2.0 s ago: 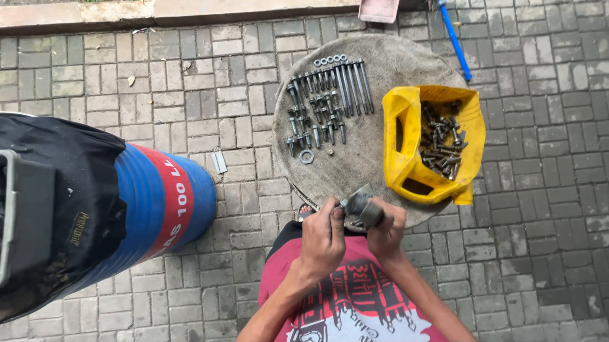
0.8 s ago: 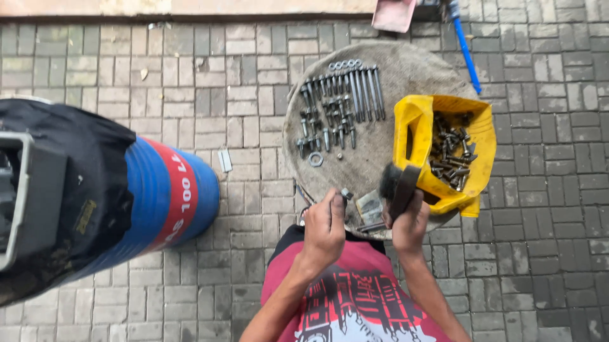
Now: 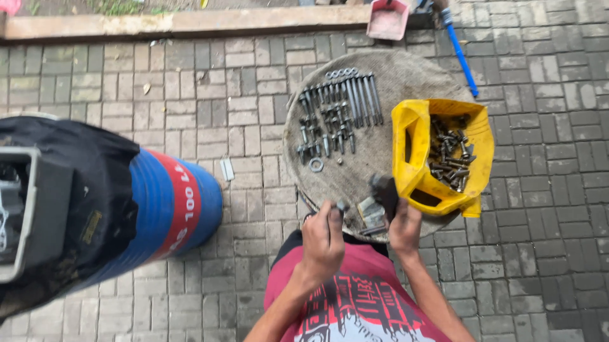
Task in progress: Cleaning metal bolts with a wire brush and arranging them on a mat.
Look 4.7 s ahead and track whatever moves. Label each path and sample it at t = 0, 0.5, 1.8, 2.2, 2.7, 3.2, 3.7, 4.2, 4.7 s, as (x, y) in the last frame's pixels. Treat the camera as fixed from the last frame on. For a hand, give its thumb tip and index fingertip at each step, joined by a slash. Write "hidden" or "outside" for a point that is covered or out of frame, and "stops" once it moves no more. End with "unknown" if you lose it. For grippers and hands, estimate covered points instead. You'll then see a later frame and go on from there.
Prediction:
black wire brush: (385, 196) (388, 211) (375, 212) (368, 211) (370, 204) (379, 207) (377, 207) (368, 208) (367, 211)
short metal bolt: (341, 207) (356, 209) (341, 219) (326, 213) (351, 214) (349, 213) (336, 206) (343, 214) (347, 219)
left hand: (334, 212)/(341, 220) (348, 213)/(355, 221) (334, 223)/(339, 233) (315, 219)/(327, 224) (346, 218)/(350, 230) (342, 215)/(344, 230) (329, 212)/(334, 216) (333, 216)/(339, 229) (339, 222)/(342, 237)
right hand: (411, 201)/(383, 225) (408, 213)/(385, 237) (395, 216)/(379, 243) (387, 214)/(386, 239) (388, 206)/(387, 231) (396, 210)/(384, 240) (394, 210)/(386, 236) (386, 214)/(385, 234) (382, 212)/(387, 235)

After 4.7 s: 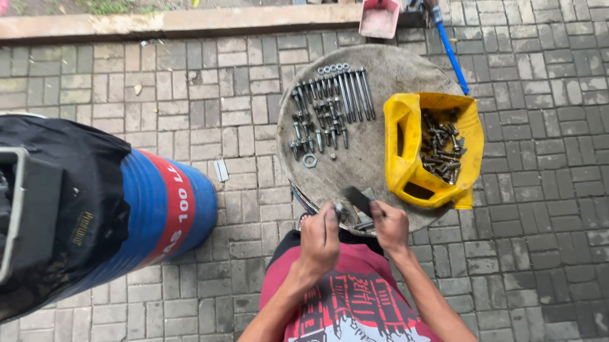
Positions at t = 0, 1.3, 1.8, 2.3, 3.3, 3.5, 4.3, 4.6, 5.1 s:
black wire brush: (360, 201) (382, 196) (370, 192) (388, 204) (367, 195) (373, 198) (352, 202) (378, 199) (371, 197)
short metal bolt: (339, 208) (339, 196) (333, 205) (353, 204) (341, 204) (339, 196) (337, 202) (339, 193) (339, 201)
left hand: (331, 211)/(334, 227) (331, 197)/(333, 213) (327, 209)/(330, 220) (350, 206)/(349, 218) (333, 206)/(336, 223) (333, 198)/(334, 213) (330, 205)/(334, 217) (330, 195)/(334, 213) (330, 204)/(331, 219)
right hand: (374, 201)/(380, 225) (400, 198)/(375, 226) (387, 194)/(374, 225) (404, 208)/(383, 231) (379, 202)/(374, 227) (390, 198)/(372, 227) (363, 207)/(359, 216) (396, 202)/(371, 226) (388, 199)/(370, 228)

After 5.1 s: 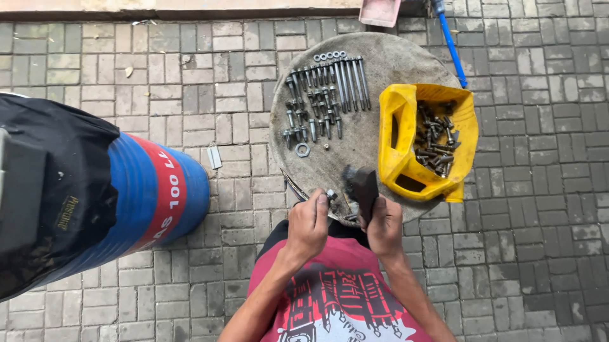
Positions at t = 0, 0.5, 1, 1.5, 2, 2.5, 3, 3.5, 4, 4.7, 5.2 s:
black wire brush: (364, 192) (358, 186) (355, 185) (357, 192) (361, 190) (361, 203) (382, 185) (362, 190) (356, 200) (370, 197) (361, 198)
short metal bolt: (330, 195) (324, 190) (328, 189) (324, 192) (325, 186) (325, 199) (334, 215) (335, 217) (327, 207) (322, 203) (323, 203)
left hand: (322, 197)/(322, 213) (314, 192)/(317, 209) (319, 191)/(322, 211) (317, 195)/(319, 213) (317, 189)/(320, 207) (316, 199)/(329, 217) (329, 219)/(342, 234) (333, 224)/(344, 230) (320, 211)/(327, 221) stops
right hand: (380, 194)/(361, 223) (375, 191)/(361, 221) (373, 190)/(363, 214) (374, 196)/(364, 222) (377, 194)/(363, 221) (371, 211)/(362, 234) (349, 222)/(347, 200) (340, 221)/(341, 212) (358, 209)/(373, 220) (376, 207)/(384, 228) (363, 205)/(375, 226)

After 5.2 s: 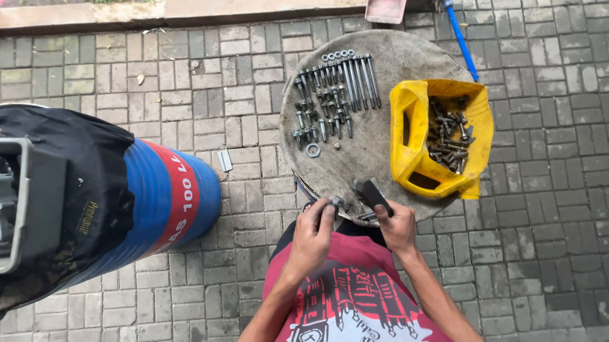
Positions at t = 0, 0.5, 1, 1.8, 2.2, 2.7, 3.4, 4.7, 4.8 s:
black wire brush: (373, 197) (385, 201) (381, 198) (363, 207) (359, 211) (369, 208) (359, 193) (359, 205) (362, 208)
short metal bolt: (336, 202) (351, 204) (345, 205) (338, 199) (335, 201) (343, 200) (341, 198) (342, 207) (336, 199)
right hand: (376, 204)/(388, 224) (393, 210)/(395, 231) (390, 206)/(392, 230) (368, 219)/(374, 227) (365, 227)/(373, 228) (372, 223)/(376, 221) (360, 200)/(378, 216) (374, 212)/(369, 232) (380, 215)/(372, 234)

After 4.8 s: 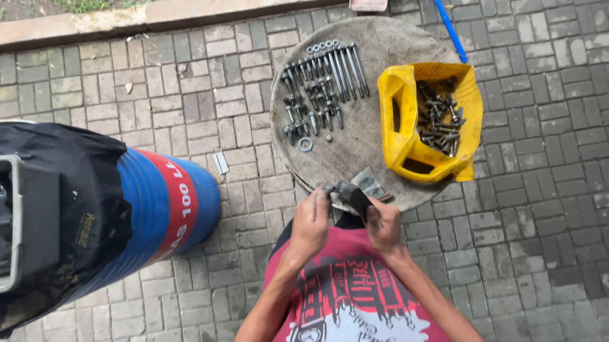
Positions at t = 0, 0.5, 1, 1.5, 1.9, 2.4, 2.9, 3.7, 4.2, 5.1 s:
black wire brush: (355, 199) (354, 199) (353, 205) (356, 202) (360, 200) (376, 195) (359, 200) (379, 195) (380, 202) (374, 197)
short metal bolt: (328, 191) (328, 196) (330, 199) (333, 205) (341, 197) (344, 198) (344, 203) (347, 201) (351, 201) (345, 199)
left hand: (320, 192)/(331, 211) (319, 199)/(329, 213) (322, 200)/(327, 219) (327, 209)/(333, 217) (336, 198)/(341, 221) (334, 198)/(341, 218) (336, 200)/(342, 222) (335, 200)/(339, 224) (340, 201)/(345, 223) (333, 200)/(339, 222)
right hand: (373, 203)/(368, 223) (370, 206)/(370, 226) (371, 211)/(365, 228) (372, 210)/(377, 230) (380, 208)/(367, 226) (394, 195)/(375, 225) (373, 204)/(370, 221) (397, 202)/(385, 226) (400, 211)/(382, 230) (392, 206)/(378, 231)

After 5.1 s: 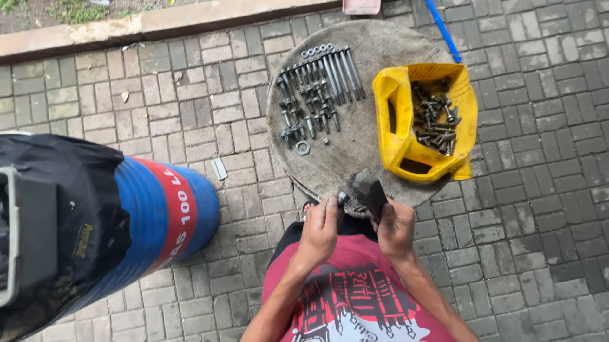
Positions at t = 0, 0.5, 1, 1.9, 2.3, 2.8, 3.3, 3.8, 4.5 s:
black wire brush: (371, 195) (375, 191) (369, 186) (372, 179) (363, 191) (366, 191) (358, 196) (393, 159) (407, 168)
short metal bolt: (342, 198) (342, 196) (338, 196) (338, 189) (347, 197) (350, 197) (358, 201) (352, 196) (373, 205)
left hand: (330, 199)/(337, 221) (331, 197)/(338, 221) (328, 196)/(335, 221) (326, 190)/(333, 215) (336, 198)/(342, 224) (340, 201)/(345, 224) (350, 200)/(354, 222) (343, 194)/(347, 215) (372, 207)/(378, 206)
right hand: (390, 203)/(376, 228) (394, 199)/(376, 222) (391, 195)/(375, 215) (392, 186)/(375, 211) (379, 197)/(377, 220) (380, 196)/(381, 217) (371, 201)/(373, 223) (364, 194)/(369, 204) (376, 203)/(375, 194)

